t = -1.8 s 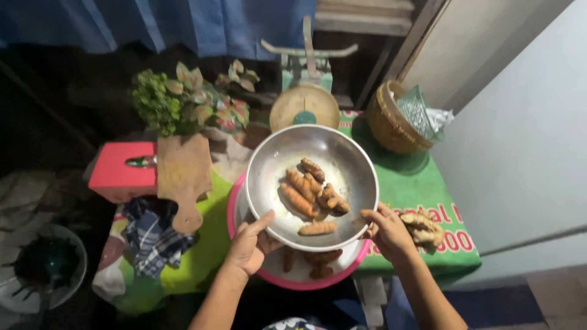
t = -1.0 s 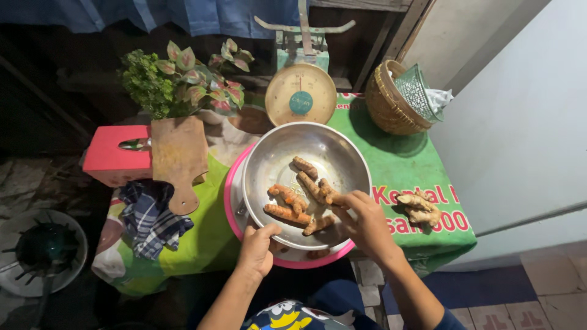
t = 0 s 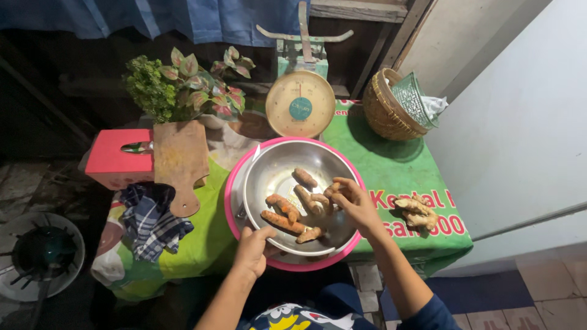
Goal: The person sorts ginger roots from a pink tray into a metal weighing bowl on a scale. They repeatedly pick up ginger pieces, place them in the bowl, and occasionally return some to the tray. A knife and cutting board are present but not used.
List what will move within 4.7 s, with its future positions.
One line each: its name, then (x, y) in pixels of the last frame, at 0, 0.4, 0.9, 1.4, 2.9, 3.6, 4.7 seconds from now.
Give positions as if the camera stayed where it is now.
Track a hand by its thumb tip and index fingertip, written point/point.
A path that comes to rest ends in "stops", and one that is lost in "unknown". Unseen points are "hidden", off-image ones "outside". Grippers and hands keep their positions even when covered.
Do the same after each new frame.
branched turmeric root: (312, 199) (315, 204) (320, 198) (319, 202) (319, 201) (325, 197) (325, 197)
left hand: (274, 231)/(275, 221) (263, 211)/(240, 186) (316, 191)/(313, 200) (308, 193)/(309, 200) (311, 206)/(303, 193) (269, 201)/(254, 179) (259, 212)/(261, 203)
right hand: (333, 195)/(332, 180) (328, 202)/(327, 194) (323, 201)/(315, 194) (324, 203)/(316, 199) (321, 218)/(322, 209) (324, 223)/(327, 215) (364, 205)/(363, 198)

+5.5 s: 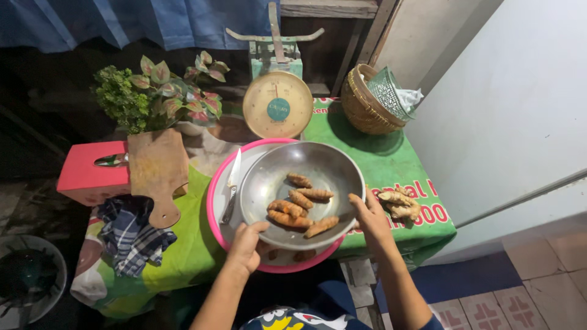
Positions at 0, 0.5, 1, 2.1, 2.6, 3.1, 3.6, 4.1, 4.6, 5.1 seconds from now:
metal weighing bowl: (302, 194) (304, 192) (304, 184) (378, 166) (385, 171) (383, 164) (379, 166) stops
steel kitchen knife: (232, 186) (232, 186) (232, 186) (232, 186) (232, 186) (232, 186) (224, 190) (222, 200) (219, 189) (217, 187)
knobby ginger root: hidden hidden hidden (310, 178) (310, 178) (310, 178) (310, 178) (305, 182) (313, 184) (294, 199)
left hand: (264, 223)/(267, 215) (272, 215)/(274, 207) (270, 218)/(273, 207) (273, 215)/(274, 205) (268, 216)/(268, 207) (266, 216)/(266, 208) (241, 224)/(237, 205) (238, 221)/(238, 213) (239, 221)/(235, 204) (242, 219)/(241, 206)
right hand: (347, 202)/(346, 189) (352, 210)/(348, 194) (344, 208)/(346, 191) (397, 190)/(398, 180) (405, 191)/(403, 187) (409, 184)/(403, 184) (357, 205)/(365, 192) (305, 206)/(316, 187) (301, 218)/(309, 204) (292, 180)/(293, 175)

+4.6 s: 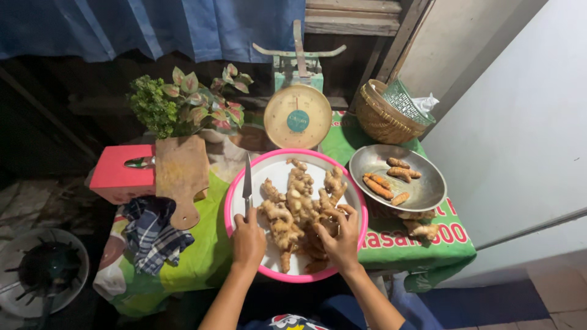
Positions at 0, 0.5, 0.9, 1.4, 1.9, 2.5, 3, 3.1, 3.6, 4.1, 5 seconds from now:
steel kitchen knife: (248, 192) (256, 192) (259, 194) (257, 194) (257, 193) (258, 196) (267, 203) (268, 203) (287, 205) (291, 207) (292, 208)
knobby ginger root: (331, 192) (311, 207) hidden hidden hidden hidden hidden hidden hidden hidden hidden
small turmeric piece: (295, 163) (295, 163) (292, 155) hidden hidden (324, 168) hidden hidden hidden hidden hidden
left hand: (257, 226)/(254, 209) (260, 224)/(259, 211) (264, 228)/(260, 211) (263, 229)/(260, 211) (265, 229)/(262, 213) (265, 231)/(262, 215) (274, 231)/(274, 220) (275, 231)/(275, 219) (283, 236)/(287, 222) (289, 240)/(291, 226) (291, 243)/(292, 227)
right hand: (317, 226)/(326, 213) (310, 188)/(311, 183) (288, 164)/(286, 159) (290, 163)/(287, 163) (285, 162)/(279, 159) (331, 162)/(329, 162) (300, 245)/(299, 237) (294, 253)/(297, 249) (334, 222)/(341, 214) (313, 251)/(320, 221) (308, 241)/(312, 211)

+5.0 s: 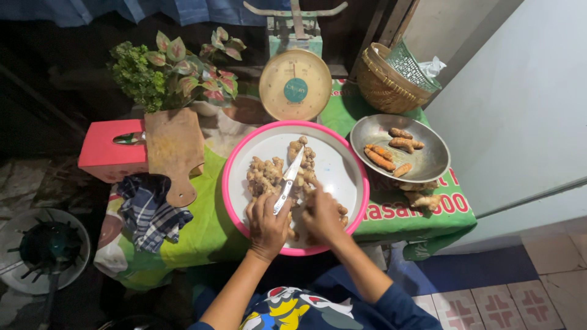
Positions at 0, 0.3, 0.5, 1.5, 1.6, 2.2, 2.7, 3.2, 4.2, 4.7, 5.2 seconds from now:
steel kitchen knife: (289, 181) (289, 182) (289, 181) (287, 181) (287, 181) (285, 184) (288, 180) (309, 183) (325, 173) (321, 182) (321, 182)
wooden cutting board: (174, 148) (174, 148) (174, 148) (174, 148) (174, 148) (174, 148) (174, 148) (174, 148) (164, 153) (161, 162) (174, 138)
bunch of turmeric roots: (321, 223) (322, 225) (316, 225) (302, 228) (301, 228) (303, 222) stops
left hand: (289, 216)/(290, 200) (287, 214)/(289, 200) (288, 214)/(289, 200) (284, 215)/(286, 201) (286, 215)/(287, 201) (284, 216)/(285, 202) (285, 220)/(286, 207) (299, 233)/(293, 216) (197, 197)/(182, 197) (199, 197)/(192, 194) (180, 179)/(156, 166)
right hand: (306, 213)/(310, 184) (320, 213)/(325, 195) (316, 243)/(309, 200) (299, 245)/(295, 210) (300, 243)/(296, 212) (301, 228)/(301, 211) (321, 220)/(318, 204) (311, 196)/(316, 181) (315, 202)/(316, 187) (214, 187)/(209, 182) (225, 165)/(221, 153)

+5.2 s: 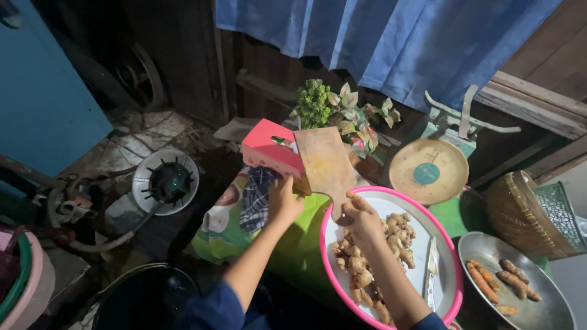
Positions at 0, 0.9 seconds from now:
wooden cutting board: (327, 166) (358, 186)
pink tissue box: (274, 150) (290, 166)
right hand: (347, 207)/(347, 195) (397, 219)/(388, 210)

